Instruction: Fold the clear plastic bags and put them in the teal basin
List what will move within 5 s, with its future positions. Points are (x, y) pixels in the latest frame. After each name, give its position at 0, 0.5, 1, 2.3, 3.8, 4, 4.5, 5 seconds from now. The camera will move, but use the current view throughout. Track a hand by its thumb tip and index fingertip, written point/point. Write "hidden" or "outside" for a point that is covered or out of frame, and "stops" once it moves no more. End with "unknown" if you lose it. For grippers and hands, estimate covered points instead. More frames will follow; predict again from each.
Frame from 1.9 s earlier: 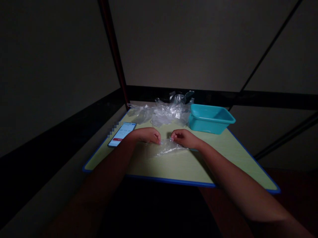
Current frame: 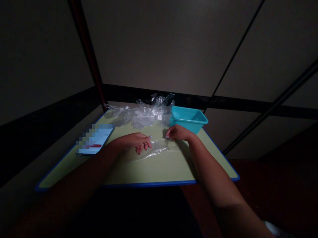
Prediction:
clear plastic bag: (151, 149) (151, 147) (157, 146) (165, 143) (165, 143) (165, 144) (164, 144) (157, 147)
left hand: (154, 139)/(150, 149) (152, 136)/(151, 144) (158, 157)/(163, 138) (160, 160)/(166, 145) (159, 162)/(166, 147) unknown
right hand: (167, 138)/(168, 138) (170, 135)/(167, 136) (170, 133)/(171, 130) (180, 143)/(180, 145) (182, 139)/(180, 142) (185, 137)/(182, 139) (177, 148)/(177, 146) (173, 139)/(172, 137)

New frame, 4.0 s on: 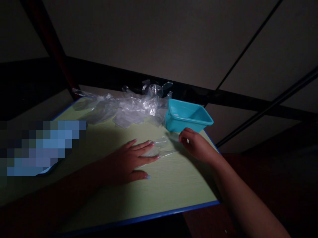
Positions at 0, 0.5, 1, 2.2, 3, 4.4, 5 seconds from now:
clear plastic bag: (158, 149) (157, 150) (147, 154) (141, 155) (141, 152) (150, 148) (150, 147)
right hand: (185, 141)/(180, 143) (174, 155)/(174, 152) (169, 144)/(168, 141) (164, 153)/(156, 139) (164, 151)/(157, 137) (170, 150)/(173, 149) (172, 141)/(175, 141)

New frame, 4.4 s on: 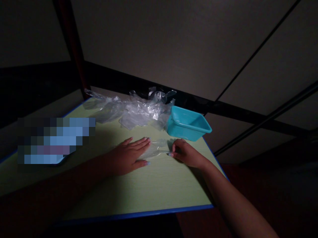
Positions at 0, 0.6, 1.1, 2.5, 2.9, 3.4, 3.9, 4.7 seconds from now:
clear plastic bag: (152, 149) (152, 148) (153, 150) (155, 149) (155, 149) (156, 148) (149, 151) (145, 151)
left hand: (147, 163)/(152, 145) (148, 163)/(153, 145) (148, 163)/(152, 145) (149, 175)/(159, 156) (149, 175)/(158, 157) (151, 174)/(160, 155) (146, 160)/(148, 141) (130, 128)/(121, 136)
right hand: (170, 154)/(173, 153) (173, 144)/(176, 145) (172, 144)/(173, 142) (172, 145)/(176, 147) (171, 148)/(172, 142) (175, 147)/(175, 146) (158, 159)/(151, 143) (164, 158)/(159, 142)

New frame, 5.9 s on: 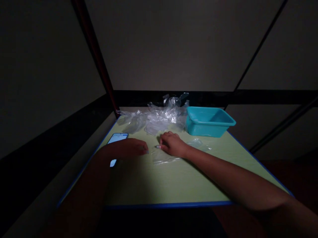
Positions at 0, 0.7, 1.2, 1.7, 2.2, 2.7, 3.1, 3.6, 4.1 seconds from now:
right hand: (158, 146)/(161, 144) (156, 155)/(153, 143) (169, 165)/(162, 148) (169, 166)/(161, 149) (168, 168)/(160, 152) (167, 175)/(157, 157) (167, 177)/(157, 160) (168, 179)/(157, 162) (169, 178)/(158, 161)

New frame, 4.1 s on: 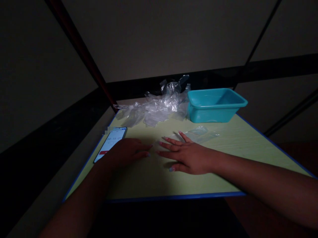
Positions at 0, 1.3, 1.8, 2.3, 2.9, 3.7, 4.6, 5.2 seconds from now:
clear plastic bag: (175, 143) (177, 143) (177, 142) (181, 138) (177, 142) (175, 142) (177, 142) (178, 142)
left hand: (149, 153)/(152, 147) (152, 154)/(156, 140) (153, 149)/(159, 140) (166, 142)/(168, 126) (165, 149)/(170, 137) (166, 144)/(165, 128) (149, 124)/(151, 132) (116, 115)/(124, 134)
right hand: (170, 170)/(158, 153) (169, 169)/(159, 149) (169, 174)/(158, 154) (170, 175)/(161, 142) (172, 156)/(170, 134) (172, 151)/(170, 132) unknown

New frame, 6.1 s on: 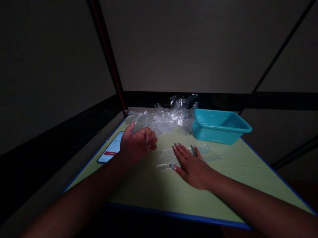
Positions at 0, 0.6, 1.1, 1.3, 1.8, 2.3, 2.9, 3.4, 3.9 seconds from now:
left hand: (138, 120)/(148, 141) (169, 183)/(176, 160) (155, 133)/(156, 143) (141, 122)/(146, 134) (139, 121)/(154, 129) (168, 151)/(169, 136) (166, 156)/(165, 134) (159, 150)/(162, 136) (164, 151)/(166, 143)

